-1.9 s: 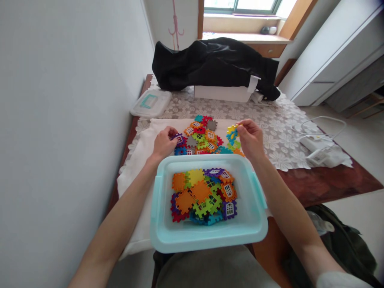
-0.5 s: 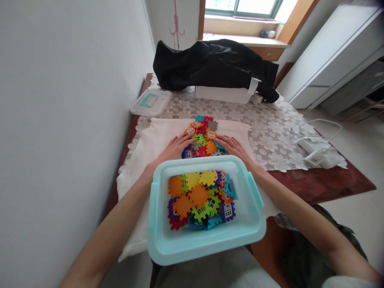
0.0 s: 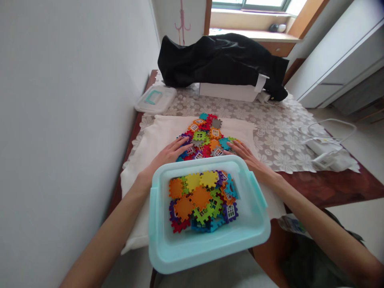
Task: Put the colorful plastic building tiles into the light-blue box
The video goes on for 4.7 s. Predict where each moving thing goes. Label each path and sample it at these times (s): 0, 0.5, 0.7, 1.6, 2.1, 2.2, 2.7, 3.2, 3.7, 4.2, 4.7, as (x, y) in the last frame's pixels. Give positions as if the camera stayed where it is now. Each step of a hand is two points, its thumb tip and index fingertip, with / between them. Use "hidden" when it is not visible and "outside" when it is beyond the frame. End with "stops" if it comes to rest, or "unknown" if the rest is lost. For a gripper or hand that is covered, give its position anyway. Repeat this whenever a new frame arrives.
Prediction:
left hand: (187, 163)/(193, 146) (193, 154)/(195, 143) (192, 144)/(194, 139) (190, 150)/(193, 141) (193, 156)/(197, 142) (194, 156)/(198, 144) (192, 162)/(198, 145) (194, 159)/(199, 151) (192, 148)/(195, 147) (187, 144)/(193, 142) (194, 160)/(200, 151)
right hand: (230, 172)/(223, 152) (221, 154)/(216, 137) (220, 155)/(217, 138) (221, 155)/(220, 135) (224, 151)/(222, 138) (226, 148)/(223, 138) (224, 149)/(222, 134) (226, 147)/(223, 137) (222, 149)/(220, 139) (226, 147)/(221, 137) (229, 147)/(228, 139)

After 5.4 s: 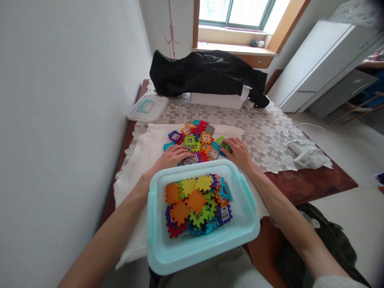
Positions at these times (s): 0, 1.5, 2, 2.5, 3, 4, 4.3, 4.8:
purple and gray window tiles: (190, 160) (159, 152) (195, 190) stops
teal and orange tiles: hidden (219, 141) (222, 140) (221, 140) (223, 135) (230, 168) (228, 200) (228, 200)
left hand: (187, 165)/(194, 157) (139, 156)/(168, 151) (172, 179)/(192, 166) (177, 158)/(192, 155) (177, 144)/(183, 148) (186, 155)/(186, 151) (182, 150)/(182, 148) (177, 149)/(176, 146)
right hand: (221, 148)/(221, 143) (213, 140)/(213, 136) (219, 143)/(221, 136) (217, 143)/(218, 138) (219, 139)/(221, 135) (248, 176)/(228, 167) (234, 139)/(217, 144) (209, 147)/(209, 142)

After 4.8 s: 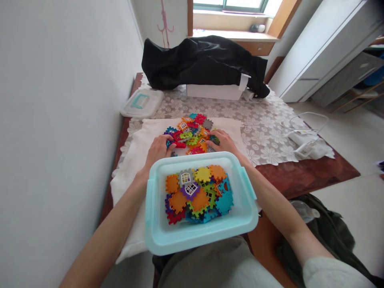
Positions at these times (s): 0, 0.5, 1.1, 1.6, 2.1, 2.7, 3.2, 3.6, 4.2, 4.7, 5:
red and teal tiles: (175, 145) (177, 145) (176, 145) (168, 145) (161, 140) (171, 159) (186, 176) stops
left hand: (173, 145)/(172, 141) (174, 146)/(177, 143) (173, 148)/(174, 146) (173, 145)/(171, 140) (162, 139)/(157, 132) (165, 159)/(167, 147) (178, 150)/(180, 140) (182, 157)/(185, 146) (180, 155)/(181, 143) (182, 152)/(182, 141) (179, 148)/(177, 136)

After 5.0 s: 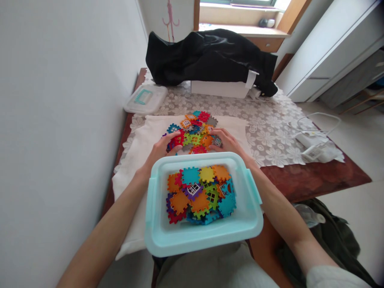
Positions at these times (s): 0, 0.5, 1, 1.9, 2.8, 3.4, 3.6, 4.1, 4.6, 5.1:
red window tiles: (175, 142) (154, 127) (161, 157) (176, 209) stops
orange tile and gray window tile: (212, 142) (211, 142) (212, 141) (229, 130) (202, 206) stops
left hand: (181, 146)/(179, 134) (147, 127)/(146, 109) (156, 151)/(162, 139) (184, 151)/(184, 137) (182, 149)/(178, 135) (173, 156)/(174, 137) (174, 148)/(173, 137) (174, 152)/(171, 137) (171, 150)/(165, 140) (171, 146)/(169, 145)
right hand: (209, 146)/(207, 135) (208, 149)/(204, 141) (208, 147)/(204, 133) (237, 131)/(221, 116) (252, 154)/(214, 152) (215, 141)/(218, 130) (216, 140)/(217, 132) (218, 138)/(218, 132) stops

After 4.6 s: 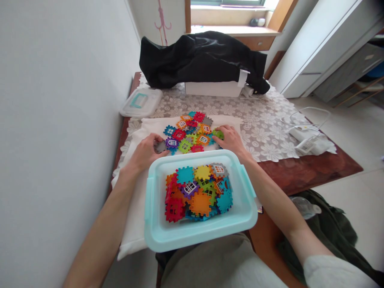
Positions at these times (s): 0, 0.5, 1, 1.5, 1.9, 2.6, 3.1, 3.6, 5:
blue tiles: hidden (173, 148) (169, 149) (166, 149) (166, 150) (164, 154) (164, 150) (138, 142) (198, 172)
plain gray tile: (160, 147) (159, 148) hidden hidden hidden hidden hidden (124, 174) hidden
left hand: (168, 151)/(162, 142) (168, 147)/(166, 146) (175, 151)/(172, 143) (171, 151)/(170, 142) (171, 154)/(170, 146) (169, 163)/(169, 160) (173, 158)/(168, 154) (143, 140)/(139, 138) (96, 166)/(113, 178)

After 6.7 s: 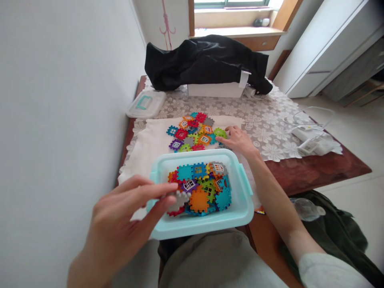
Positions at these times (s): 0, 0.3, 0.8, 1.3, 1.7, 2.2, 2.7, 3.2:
plain gray tile: (179, 200) (176, 186) stops
green and purple tiles: hidden hidden hidden (181, 147) (182, 147) (180, 147) (173, 142) (172, 142)
dark purple window tile: hidden (224, 143) (222, 142) (223, 140) (206, 139) (203, 141) (205, 139) (205, 137)
left hand: (169, 200)/(177, 192) (163, 135)/(167, 141) (182, 139)/(181, 131) (185, 148)/(185, 137) (186, 153)/(187, 139) (186, 152)/(186, 143) (181, 141)/(178, 138) (173, 145)/(175, 135)
right hand: (217, 139)/(225, 132) (218, 148)/(220, 137) (219, 148)/(217, 137) (223, 144)/(222, 136) (202, 143)/(198, 133) (197, 144)/(194, 134) (199, 141)/(196, 134) (201, 139)/(197, 131)

